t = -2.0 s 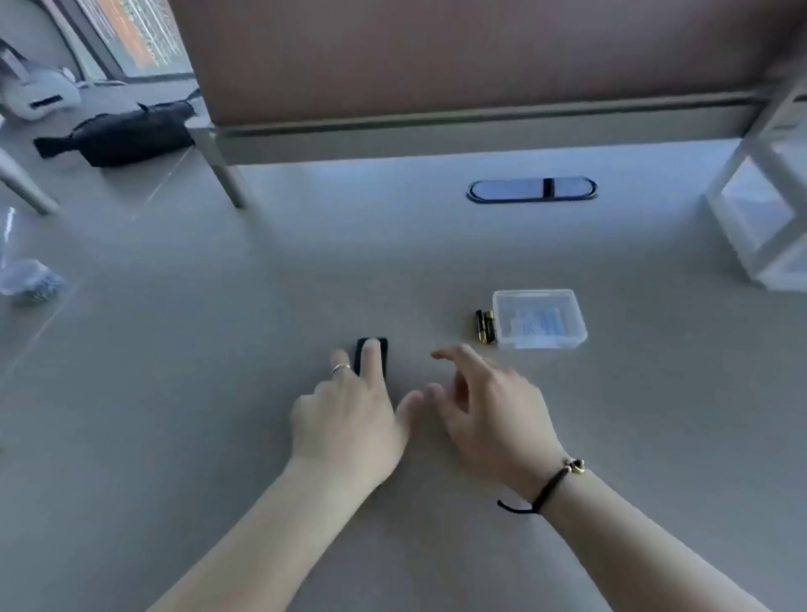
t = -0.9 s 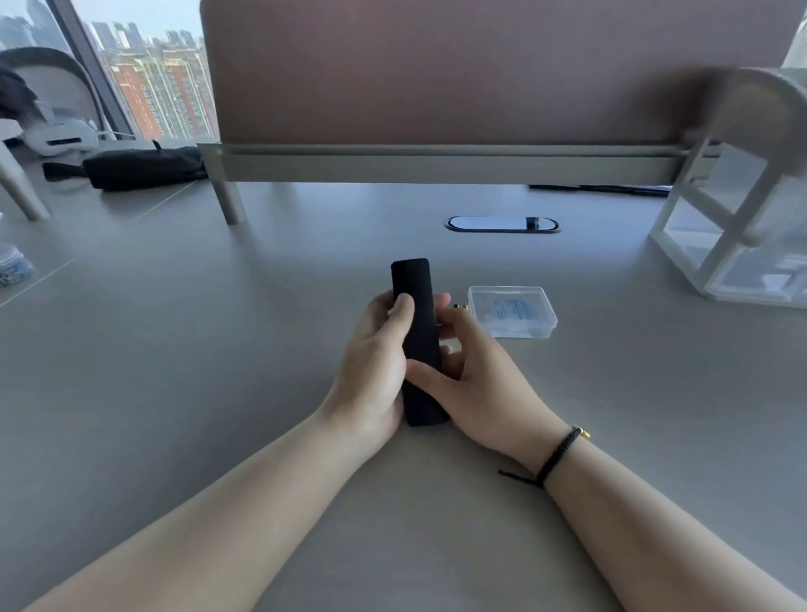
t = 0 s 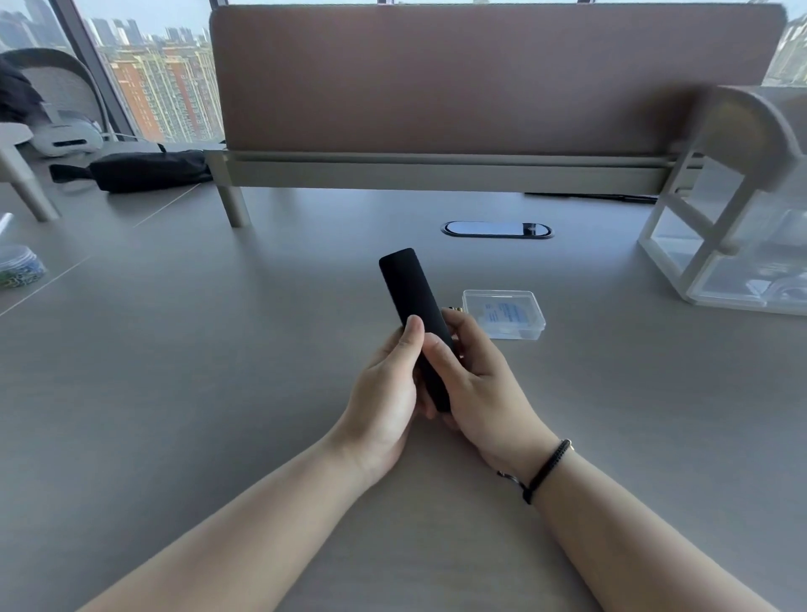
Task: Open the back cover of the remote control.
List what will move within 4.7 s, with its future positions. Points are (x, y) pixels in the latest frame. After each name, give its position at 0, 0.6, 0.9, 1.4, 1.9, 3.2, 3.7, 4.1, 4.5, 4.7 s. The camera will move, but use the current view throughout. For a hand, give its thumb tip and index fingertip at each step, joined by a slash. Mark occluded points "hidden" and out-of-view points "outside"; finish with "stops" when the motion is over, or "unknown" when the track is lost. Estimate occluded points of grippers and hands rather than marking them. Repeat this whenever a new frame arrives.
black remote control: (421, 326) (422, 328) (390, 311) (398, 309) (414, 323) (429, 317) (430, 300) (399, 292) (317, 265) (325, 274)
black battery cover: (438, 385) (440, 387) (407, 381) (410, 380) (420, 391) (433, 384) (423, 374) (416, 367) (409, 360) (406, 373)
left hand: (419, 320)/(455, 338) (418, 321)/(457, 327) (385, 303)/(420, 323) (405, 303)/(430, 346) (430, 330)/(446, 364) (428, 325)/(450, 356) (431, 324)/(442, 311) (422, 306)/(425, 327) (334, 273)/(352, 297) (322, 262)/(363, 293)
right hand: (423, 334)/(415, 325) (424, 338)/(416, 323) (407, 351)/(416, 319) (445, 316)/(435, 331) (427, 329)/(418, 342) (439, 325)/(429, 348) (407, 370)/(405, 335) (397, 369)/(396, 324) (397, 375)/(409, 368) (393, 386)/(411, 378)

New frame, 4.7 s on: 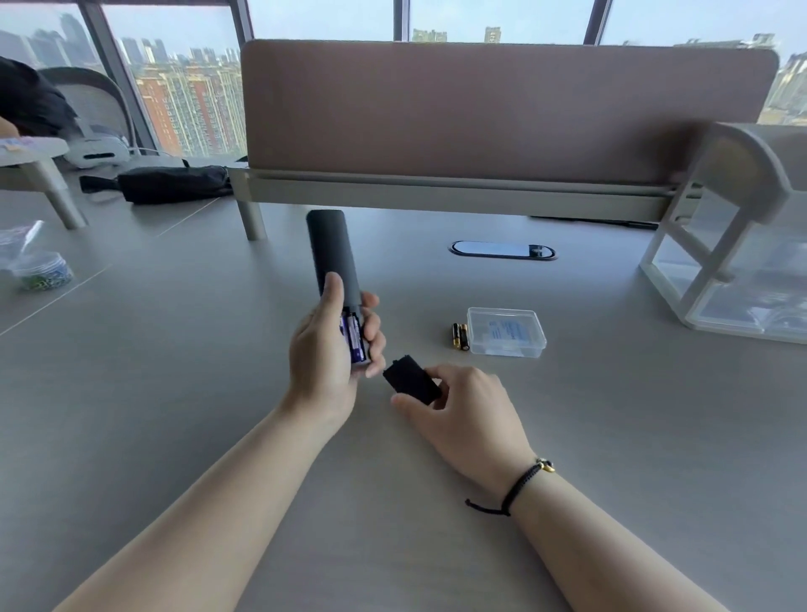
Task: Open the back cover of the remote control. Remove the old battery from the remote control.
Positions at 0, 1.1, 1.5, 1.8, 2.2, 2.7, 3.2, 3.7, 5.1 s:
black remote control: (339, 288) (410, 335) (413, 339) (421, 343) (412, 336) (361, 322) (400, 326) stops
black battery cover: (412, 381) (333, 397) stops
purple and silver battery: (356, 338) (417, 371) (418, 384) (418, 394) (424, 374) (434, 425) (419, 413) stops
purple and silver battery: (345, 341) hidden hidden hidden hidden hidden (405, 362) stops
left hand: (337, 276)/(374, 307) (402, 317)/(434, 361) (408, 321)/(441, 364) (416, 328)/(446, 372) (406, 315)/(434, 358) (375, 317)/(387, 338) (388, 298)/(432, 337) (394, 307)/(429, 342) (396, 309)/(425, 346)
right hand: (399, 395)/(415, 389) (411, 386)/(409, 359) (415, 382)/(409, 367) (421, 372)/(417, 377) (435, 354)/(449, 357) (425, 393)/(422, 395) (421, 368)/(422, 362) (412, 385)/(412, 378) (420, 393)/(414, 398)

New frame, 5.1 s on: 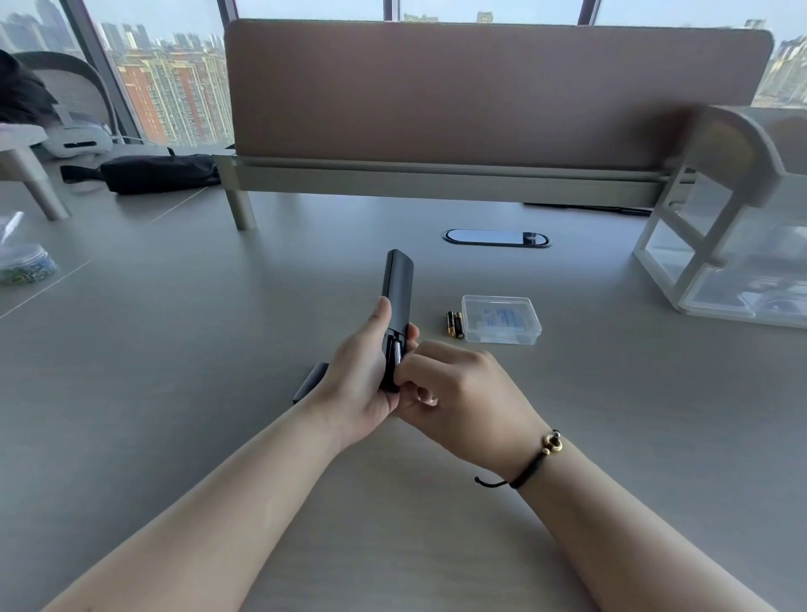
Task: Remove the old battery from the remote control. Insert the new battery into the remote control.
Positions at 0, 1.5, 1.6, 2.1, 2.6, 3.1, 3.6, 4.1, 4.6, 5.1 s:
black remote control: (396, 321) (373, 320) (375, 320) (380, 321) (379, 321) (362, 310) (359, 310) (365, 311) (370, 312) (387, 314)
purple and silver battery: (396, 355) (425, 388) (425, 388) (422, 395) (424, 404) stops
black and gold battery: (451, 324) (451, 324) (451, 324) (451, 324) (451, 324) (451, 324) (445, 349) (461, 367) (463, 356) (462, 330)
black and gold battery: (459, 326) (459, 326) (459, 326) (459, 326) (459, 326) (459, 326) (453, 345) (463, 344) (472, 342) (478, 336)
left hand: (390, 297)/(420, 334) (366, 295)/(397, 333) (367, 294)/(398, 334) (373, 295)/(404, 336) (372, 294)/(401, 334) (354, 288)/(386, 324) (352, 286)/(384, 324) (357, 286)/(388, 324) (362, 288)/(394, 326) (377, 287)/(415, 324)
right hand: (415, 382)/(409, 387) (402, 420)/(419, 347) (401, 424)/(420, 345) (405, 425)/(400, 392) (403, 406)/(409, 369) (419, 354)/(429, 318) (445, 354)/(459, 362) (459, 372)/(461, 366) (468, 343)/(469, 362) (460, 324)/(454, 318)

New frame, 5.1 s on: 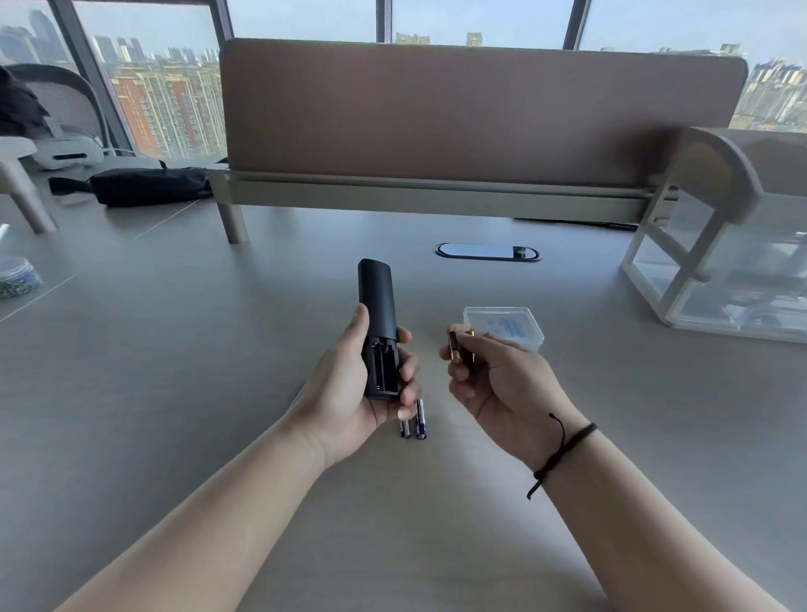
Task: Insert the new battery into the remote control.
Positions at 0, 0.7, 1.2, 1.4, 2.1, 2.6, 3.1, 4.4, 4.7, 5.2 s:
black remote control: (380, 329) (381, 330) (386, 321) (385, 320) (382, 331) (382, 322) (390, 317) (372, 314) (368, 313) (363, 314)
black and gold battery: (454, 347) (446, 357) (411, 379) (405, 380) (393, 367) (397, 362) hidden (401, 361) (394, 356) (387, 351)
black and gold battery: (470, 352) (476, 373) (458, 379) (455, 378) (446, 374) (442, 374) hidden hidden (450, 371) hidden
left hand: (369, 303)/(407, 339) (370, 304)/(410, 339) (374, 304)/(418, 338) (378, 309)/(420, 339) (365, 304)/(415, 340) (365, 297)/(421, 335) (421, 325)/(428, 331) (408, 334)/(418, 310) (401, 322)/(413, 314) (393, 313)/(407, 309)
right hand: (452, 339)/(446, 333) (443, 346)/(448, 342) (405, 376)/(456, 375) (400, 387)/(445, 386) (397, 379)/(398, 373) (398, 376)/(424, 391) (412, 369)/(404, 362) (397, 369)/(416, 379) (405, 375)/(412, 379) (396, 365)/(424, 405)

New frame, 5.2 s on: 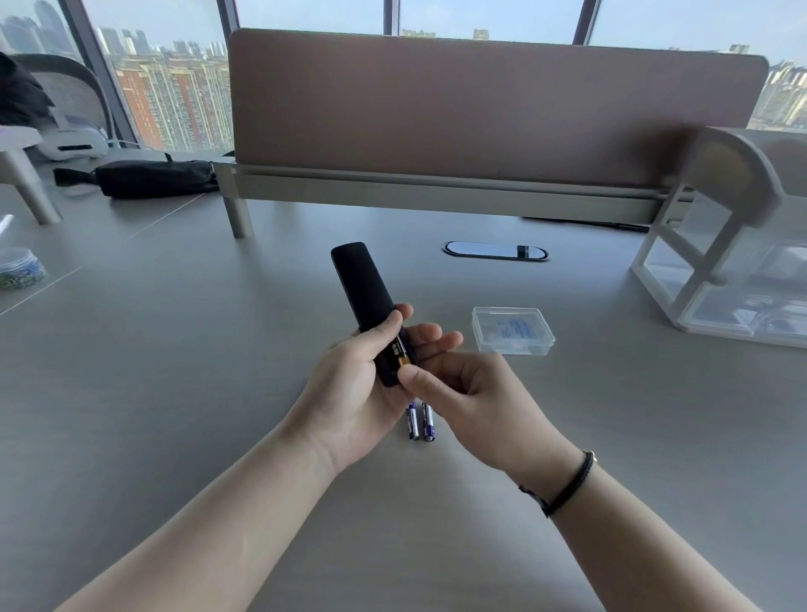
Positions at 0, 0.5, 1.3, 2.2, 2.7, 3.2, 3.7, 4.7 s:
black remote control: (375, 313) (376, 310) (361, 313) (394, 318) (412, 329) (413, 331) (410, 318) (420, 322)
black and gold battery: (400, 352) (403, 350) (390, 344) (422, 364) (434, 384) (434, 377) (434, 371) (433, 383)
black and gold battery: hidden hidden (471, 370) (444, 341) (430, 350) (420, 366) (461, 345) (427, 361)
left hand: (405, 313)/(419, 308) (409, 314)/(420, 311) (377, 298)/(403, 313) (394, 300)/(439, 333) (410, 309)/(454, 350) (411, 311)/(443, 372) (424, 373)/(456, 352) (425, 349)/(453, 372)
right hand: (408, 366)/(435, 407) (407, 364)/(452, 410) (462, 350)/(447, 342) (442, 340)/(456, 327) (423, 355)/(438, 343) (421, 372)/(405, 338) (475, 325)/(474, 321) (431, 354)/(433, 350)

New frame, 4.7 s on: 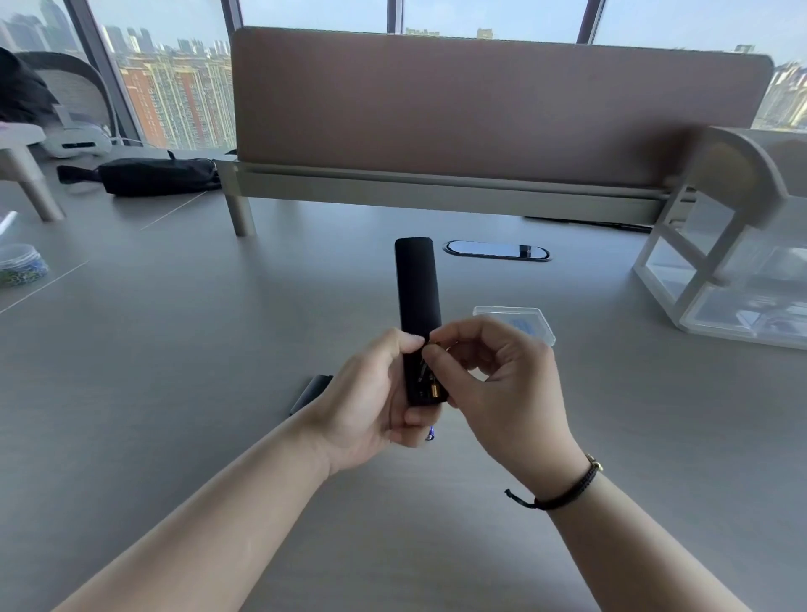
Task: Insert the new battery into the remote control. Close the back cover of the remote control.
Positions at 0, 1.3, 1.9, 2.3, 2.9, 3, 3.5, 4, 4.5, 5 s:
black remote control: (420, 321) (422, 324) (342, 278) (296, 250) (277, 252) (296, 263) (406, 309) (403, 321) (411, 315) (421, 326)
black battery cover: (310, 395) (310, 395) (307, 408) (304, 417) (341, 382) (389, 363) (436, 353) (428, 357) (422, 365) (420, 374)
black and gold battery: (432, 381) hidden (382, 319) (347, 293) (330, 289) (342, 297) hidden hidden hidden hidden
black and gold battery: (426, 360) hidden (360, 309) (324, 287) (303, 282) (317, 292) (402, 345) hidden hidden hidden
left hand: (424, 347)/(453, 371) (439, 345)/(456, 363) (384, 303)/(395, 293) (347, 278)/(358, 272) (328, 271)/(342, 263) (339, 281)/(353, 272) (430, 351)/(450, 347) (411, 318)/(450, 332) (428, 342)/(453, 335) (432, 348)/(458, 352)
right hand: (430, 352)/(433, 348) (417, 383)/(438, 328) (417, 366)/(423, 346) (272, 424)/(309, 397) (320, 412)/(330, 385) (369, 382)/(377, 345) (412, 383)/(421, 323) (408, 397)/(419, 334) (403, 395)/(419, 367) (411, 408)/(414, 378)

